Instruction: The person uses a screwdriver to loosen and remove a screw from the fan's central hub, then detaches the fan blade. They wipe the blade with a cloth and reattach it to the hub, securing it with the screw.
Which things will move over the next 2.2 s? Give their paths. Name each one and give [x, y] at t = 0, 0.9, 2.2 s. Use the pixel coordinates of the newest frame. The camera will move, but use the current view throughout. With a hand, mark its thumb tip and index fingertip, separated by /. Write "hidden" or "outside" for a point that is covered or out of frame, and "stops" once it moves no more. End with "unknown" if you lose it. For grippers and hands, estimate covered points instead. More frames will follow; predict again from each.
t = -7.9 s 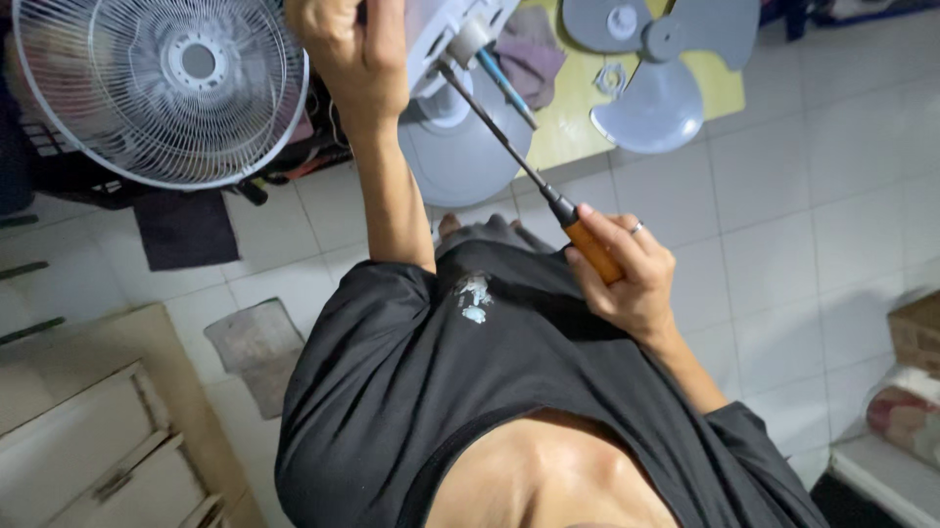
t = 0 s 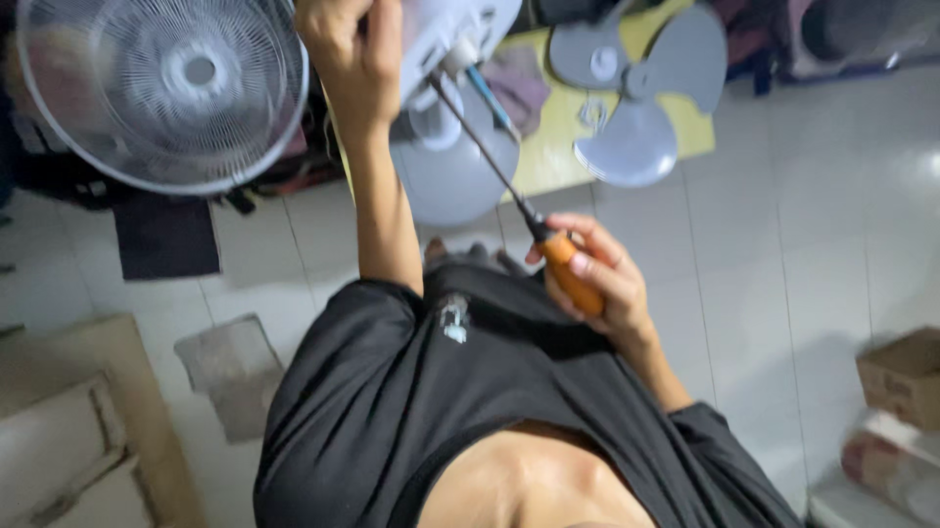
orange-handled screwdriver: [527, 213] [516, 197] [527, 181]
left hand: outside outside outside/[361, 20]
right hand: [580, 257]/[553, 218] [561, 250]/[550, 186] [570, 256]/[585, 216]

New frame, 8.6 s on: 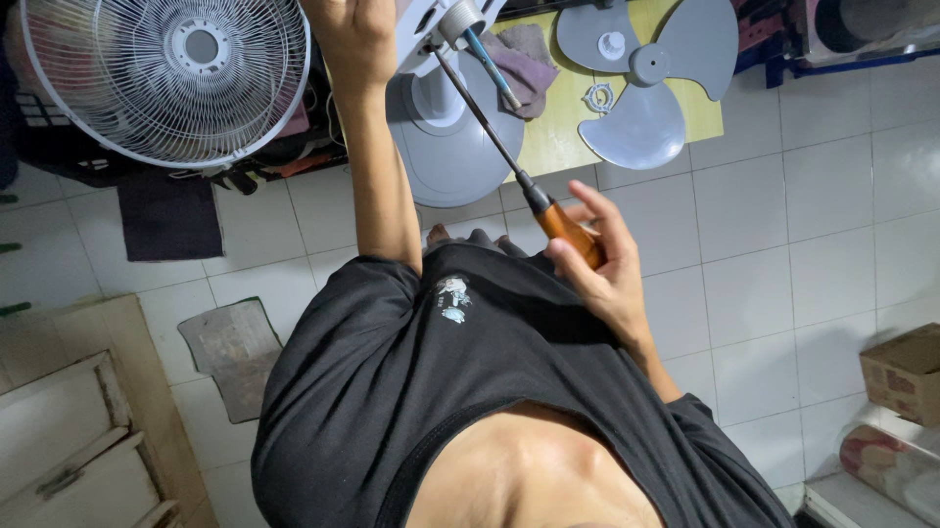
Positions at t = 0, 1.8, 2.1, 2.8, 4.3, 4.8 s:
right hand: [554, 245]/[573, 185] [539, 249]/[546, 193] [551, 233]/[534, 200] [552, 232]/[533, 195] [542, 247]/[559, 198] [554, 244]/[560, 196]

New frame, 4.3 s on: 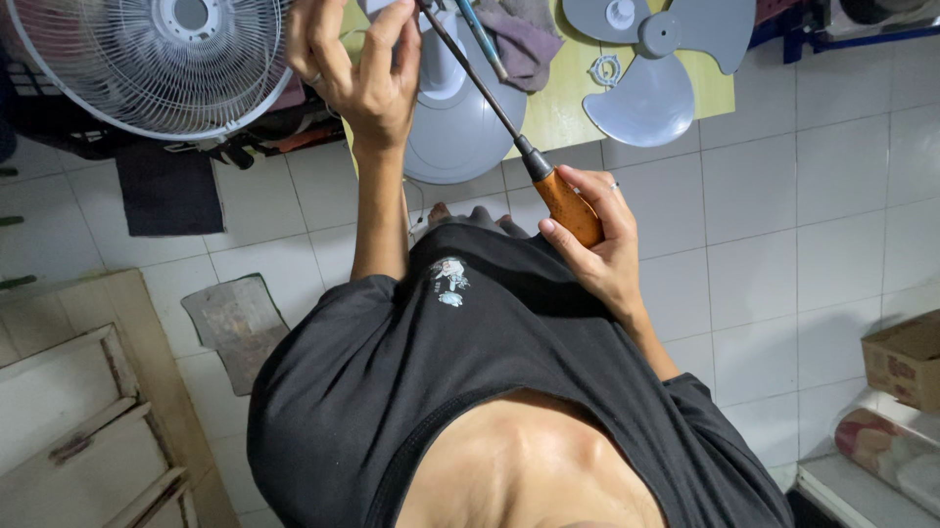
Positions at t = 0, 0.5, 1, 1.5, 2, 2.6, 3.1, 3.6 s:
orange-handled screwdriver: [523, 145] [518, 146] [515, 147] [518, 148] [520, 151] [531, 176] [535, 166] [528, 144]
left hand: [408, 7]/[403, 5] [408, 14]/[382, 8] [412, 19]/[380, 7] [417, 23]/[387, 14] [421, 28]/[385, 14] [410, 30]/[384, 23] [373, 70]/[395, 47] [385, 52]/[418, 37]
right hand: [542, 223]/[561, 171] [556, 219]/[563, 169] [551, 221]/[559, 171] [561, 215]/[554, 172] [566, 214]/[554, 173] [592, 222]/[563, 193] [571, 225]/[565, 183] [552, 206]/[560, 162]

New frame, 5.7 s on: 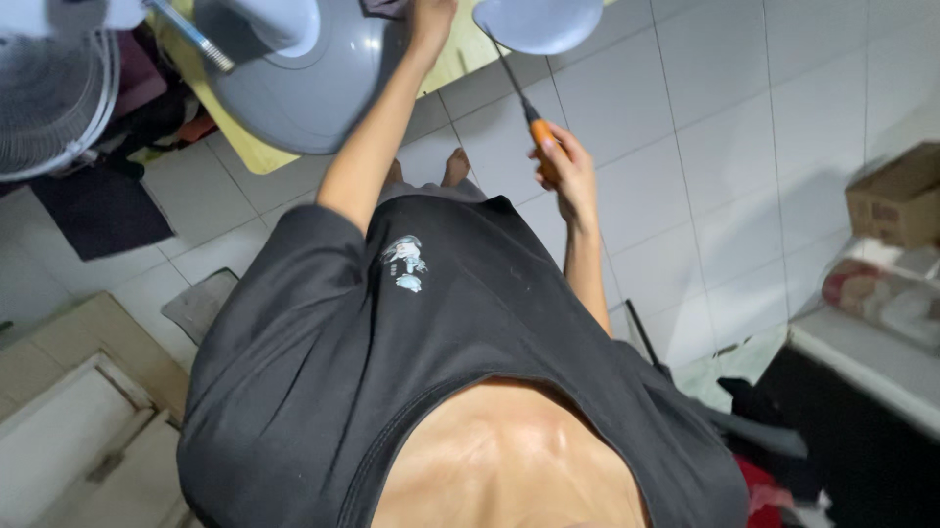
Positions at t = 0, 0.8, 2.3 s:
orange-handled screwdriver: [526, 106] [412, 39] hidden
right hand: [544, 138]/[541, 123] outside outside

